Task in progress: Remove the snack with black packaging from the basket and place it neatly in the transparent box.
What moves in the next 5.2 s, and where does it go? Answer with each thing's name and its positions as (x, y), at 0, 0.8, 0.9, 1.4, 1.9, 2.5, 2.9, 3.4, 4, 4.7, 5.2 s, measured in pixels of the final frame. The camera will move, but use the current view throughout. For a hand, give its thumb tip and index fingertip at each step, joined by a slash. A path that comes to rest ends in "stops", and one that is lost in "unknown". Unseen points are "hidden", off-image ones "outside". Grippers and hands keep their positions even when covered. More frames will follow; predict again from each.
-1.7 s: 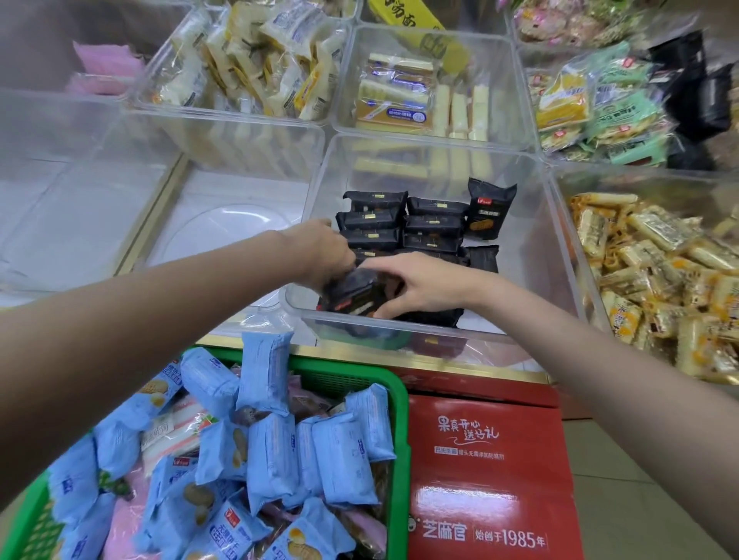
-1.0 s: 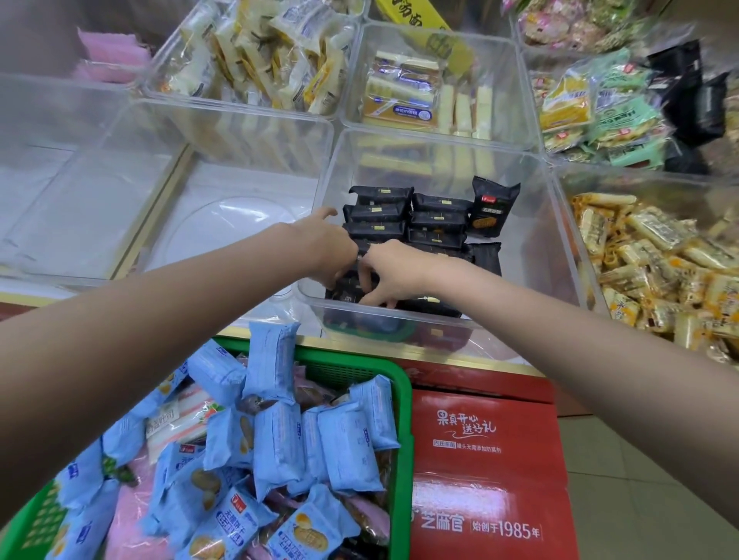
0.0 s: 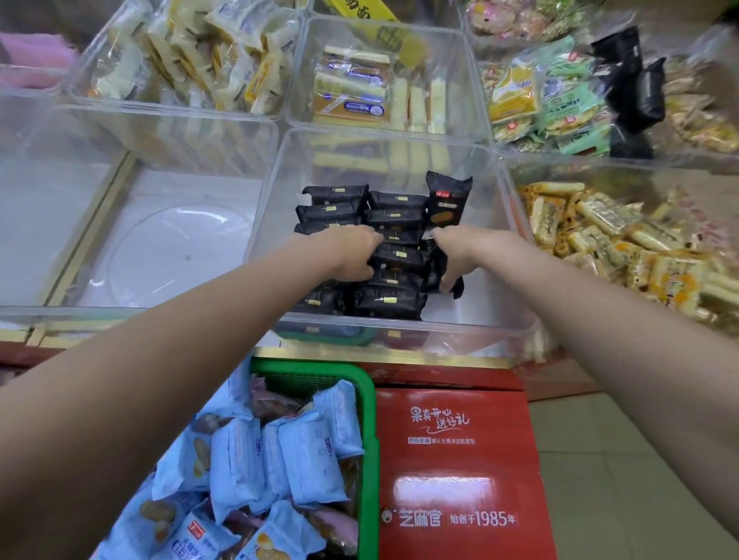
black snack packet: (441, 268) (432, 230) (434, 223) (443, 172) (440, 223) (443, 229) stops
black snack packet: hidden hidden hidden hidden outside outside outside outside (407, 272) (446, 269) (446, 281)
left hand: (370, 266)/(380, 230) (427, 222)/(429, 208) (431, 225)/(419, 194) (433, 177)/(430, 158) (386, 227)/(402, 226) (261, 420)/(282, 420) outside/(273, 536) outside/(253, 502) (337, 245)/(355, 238) (365, 274)/(376, 255) (355, 262)/(375, 251)
right hand: (439, 293)/(437, 246) (431, 204)/(425, 203) (436, 210)/(433, 183) (439, 202)/(468, 176) (459, 220)/(450, 192) (305, 459)/(310, 457) (321, 559)/(320, 544) outside/(270, 556) (409, 255)/(443, 224) (445, 268)/(446, 219) (435, 244)/(428, 203)

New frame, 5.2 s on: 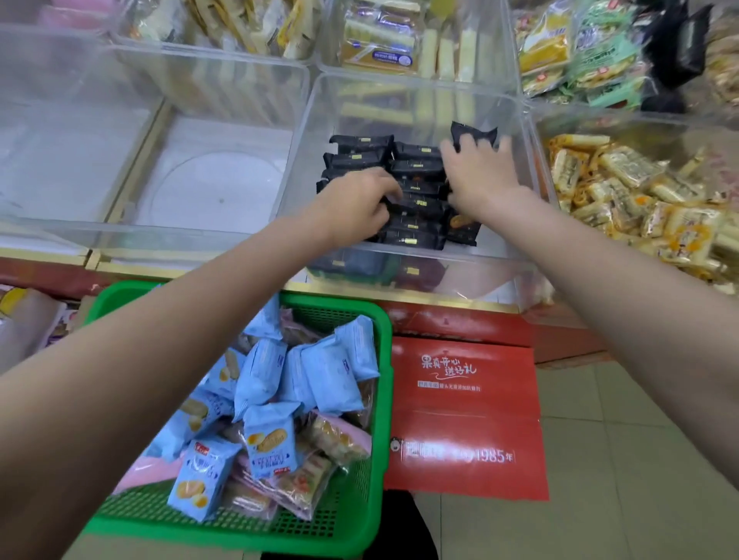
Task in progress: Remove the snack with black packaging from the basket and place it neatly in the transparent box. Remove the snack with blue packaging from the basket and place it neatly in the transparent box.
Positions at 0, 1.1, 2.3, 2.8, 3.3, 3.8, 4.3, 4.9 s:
blue snack packet: (330, 376) (306, 336) (327, 320) (273, 258) (396, 100) (348, 153) (352, 161) (352, 161)
blue snack packet: (260, 376) (222, 379) (281, 334) (206, 267) (361, 107) (338, 132) (352, 134) (352, 134)
blue snack packet: (266, 318) (266, 318) (268, 288) (166, 296) (344, 126) (342, 107) (353, 110) (353, 110)
blue snack packet: (358, 346) (358, 346) (358, 346) (358, 346) (358, 346) (358, 346) (358, 346) (343, 340)
left hand: (379, 198)/(399, 191) (216, 369)/(225, 353) (283, 308)/(244, 285) (159, 314)/(203, 274) (278, 151)/(296, 142) (291, 160)/(311, 151) (268, 266)/(281, 274) (309, 377)/(298, 345)
right hand: (456, 188)/(452, 148) (299, 349)/(290, 324) (304, 317)/(297, 306) (275, 242)/(218, 242) (380, 81)/(357, 95) (333, 177)/(325, 110) (291, 213)/(289, 216) (341, 377)/(337, 342)

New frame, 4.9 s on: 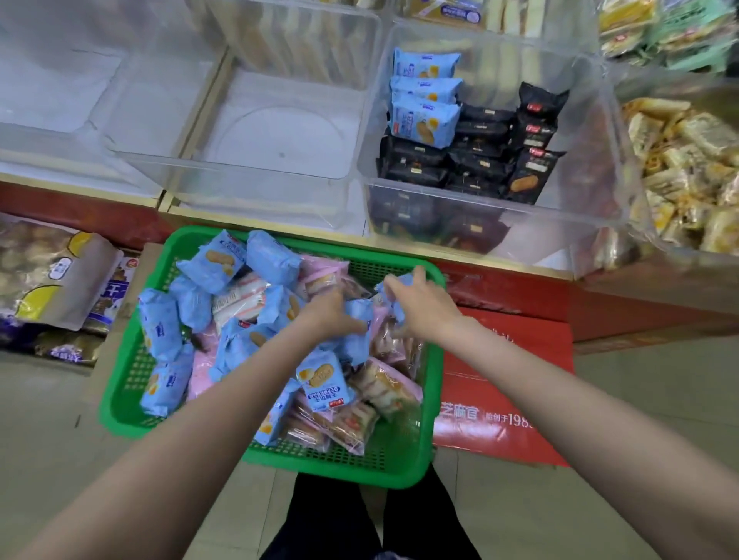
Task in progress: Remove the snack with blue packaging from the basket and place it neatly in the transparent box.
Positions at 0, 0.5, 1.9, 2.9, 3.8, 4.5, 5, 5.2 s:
blue snack packet: (398, 294) (381, 285) (440, 298) (454, 129) (403, 160) (395, 159) stops
blue snack packet: (356, 329) (324, 303) (394, 304) (431, 104) (395, 136) stops
blue snack packet: (323, 379) (323, 379) (340, 355) (442, 89) (396, 118) (414, 120) stops
blue snack packet: (281, 307) (281, 307) (281, 307) (281, 307) (281, 307) (297, 322) (415, 135) (448, 141)
left hand: (366, 326)/(353, 297) (305, 319)/(325, 275) (336, 364)/(338, 349) (373, 138)/(376, 119) (353, 124)/(363, 119) (305, 311)/(293, 286) (337, 132)/(351, 118) (387, 155)/(396, 127)
right hand: (396, 328)/(393, 295) (389, 290)/(362, 279) (463, 312)/(408, 296) (434, 146)/(441, 109) (372, 164)/(384, 92) (322, 328)/(308, 301) (407, 141)/(416, 94) (439, 143)/(457, 114)

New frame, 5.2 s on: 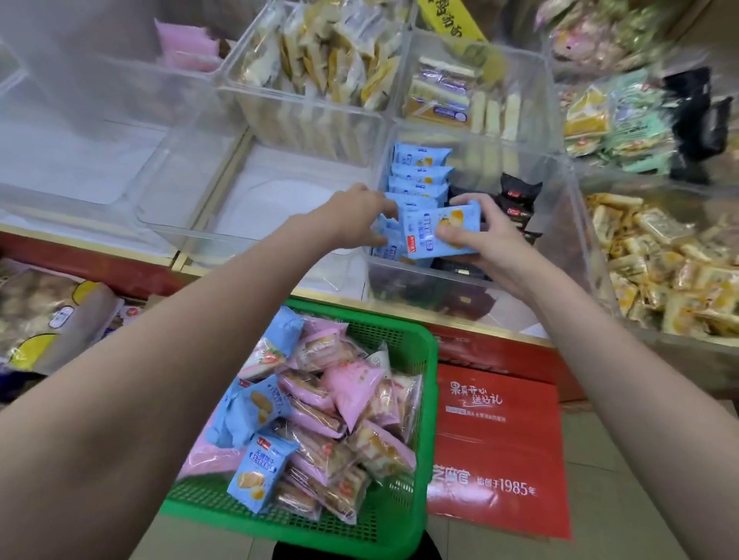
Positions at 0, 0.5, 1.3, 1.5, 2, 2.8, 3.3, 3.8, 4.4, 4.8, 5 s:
blue snack packet: (441, 230) (403, 248) (406, 266) stops
blue snack packet: (284, 330) (284, 330) (284, 330) (266, 316) (293, 366) (321, 340) (329, 369) (350, 388) (447, 252) (494, 190) (474, 224)
blue snack packet: hidden hidden (236, 314) (231, 314) (250, 323) (300, 352) (306, 386) (322, 408) (400, 265) (505, 161) (469, 200)
blue snack packet: (256, 409) (256, 409) (256, 409) (256, 409) (256, 409) (261, 409) (263, 408) (280, 411) (367, 278) (527, 158) (478, 172)
left hand: (388, 236)/(396, 211) (382, 231)/(395, 221) (236, 335)/(238, 318) (212, 341)/(207, 311) (246, 335)/(227, 315) (306, 368)/(291, 339) (252, 406)/(229, 422) (287, 388)/(261, 407) (355, 289)/(351, 294) (422, 226)/(415, 208) (420, 225)/(419, 194)
right hand: (434, 233)/(449, 210) (400, 259)/(413, 245) (317, 339)/(287, 315) (275, 344)/(258, 318) (290, 398)/(301, 359) (323, 331)/(299, 341) (331, 374)/(313, 364) (340, 389)/(321, 384) (466, 260)/(408, 252) (478, 207)/(504, 179) (474, 236)/(467, 181)

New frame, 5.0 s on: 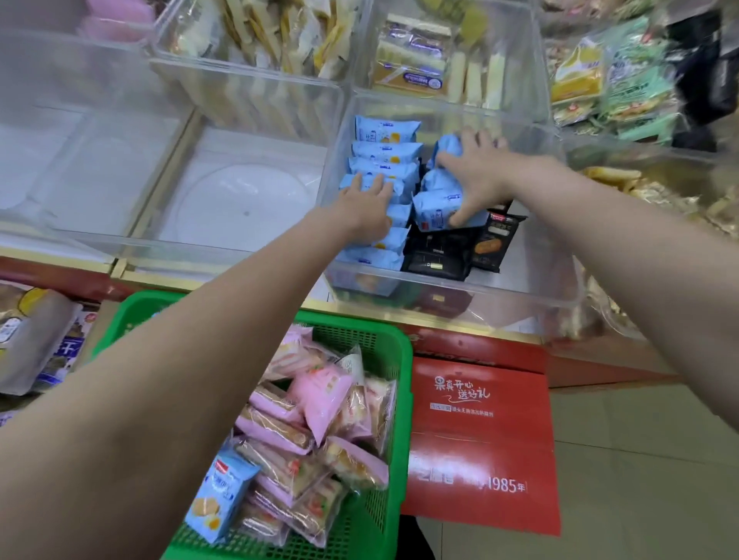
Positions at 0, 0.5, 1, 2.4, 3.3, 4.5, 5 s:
blue snack packet: (448, 209) (432, 188) (451, 195) stops
blue snack packet: (441, 181) (429, 168) (452, 169) stops
blue snack packet: (218, 495) (218, 495) (218, 495) (283, 384) (298, 361) (319, 388) (467, 314)
blue snack packet: (173, 445) (173, 445) (173, 445) (238, 406) (247, 373) (269, 404) (406, 319)
blue snack packet: (99, 388) (99, 388) (99, 388) (99, 388) (164, 412) (242, 380) (367, 300)
blue snack packet: (141, 367) (141, 367) (141, 367) (141, 367) (233, 378) (269, 418) (271, 393)
left hand: (384, 214)/(384, 177) (377, 212)/(386, 173) (300, 309)/(310, 315) (244, 418)/(242, 360) (230, 423)/(228, 380) (240, 363)/(241, 360) (359, 267)/(362, 236)
right hand: (447, 223)/(439, 159) (410, 210)/(425, 128) (321, 289)/(318, 287) (264, 374)/(255, 388) (266, 365)/(269, 350) (306, 396)/(285, 371) (476, 336)/(409, 284)

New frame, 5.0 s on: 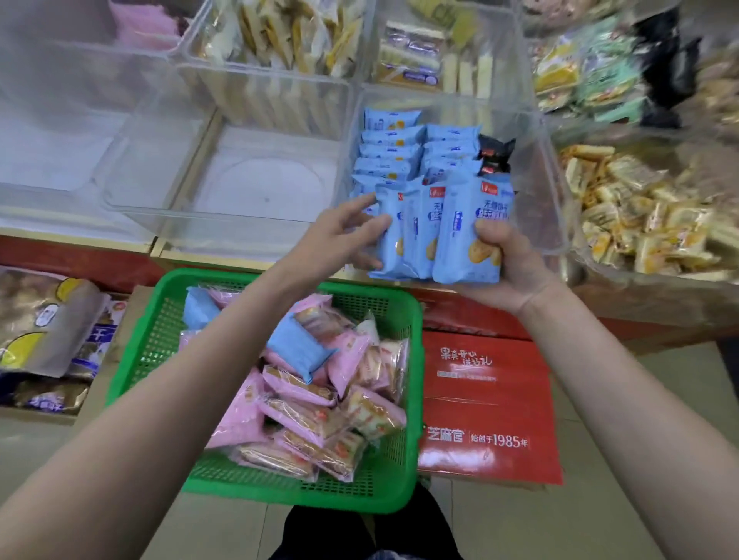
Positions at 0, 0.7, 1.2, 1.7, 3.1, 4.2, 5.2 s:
blue snack packet: (475, 229) (433, 219) (447, 223) stops
blue snack packet: (431, 229) (426, 196) (437, 198) stops
blue snack packet: (396, 231) (432, 174) hidden hidden hidden (443, 175) (443, 175)
blue snack packet: (298, 346) (298, 346) (298, 346) (279, 341) (418, 254) (495, 180) (505, 213)
blue snack packet: (200, 307) (200, 307) (200, 307) (204, 304) (411, 290) (505, 143) hidden
blue snack packet: (140, 416) (140, 416) (140, 416) (140, 416) (342, 268) hidden hidden
left hand: (382, 219)/(382, 198) (393, 198)/(379, 170) (329, 220)/(345, 215) (207, 324)/(193, 294) (320, 280)/(327, 238) (430, 214)/(430, 191) (476, 216)/(461, 175)
right hand: (483, 236)/(428, 216) (426, 237)/(413, 164) (384, 196)/(388, 167) (278, 362)/(286, 317) (434, 261)/(389, 255) (478, 189)/(475, 175) (495, 228)/(511, 191)

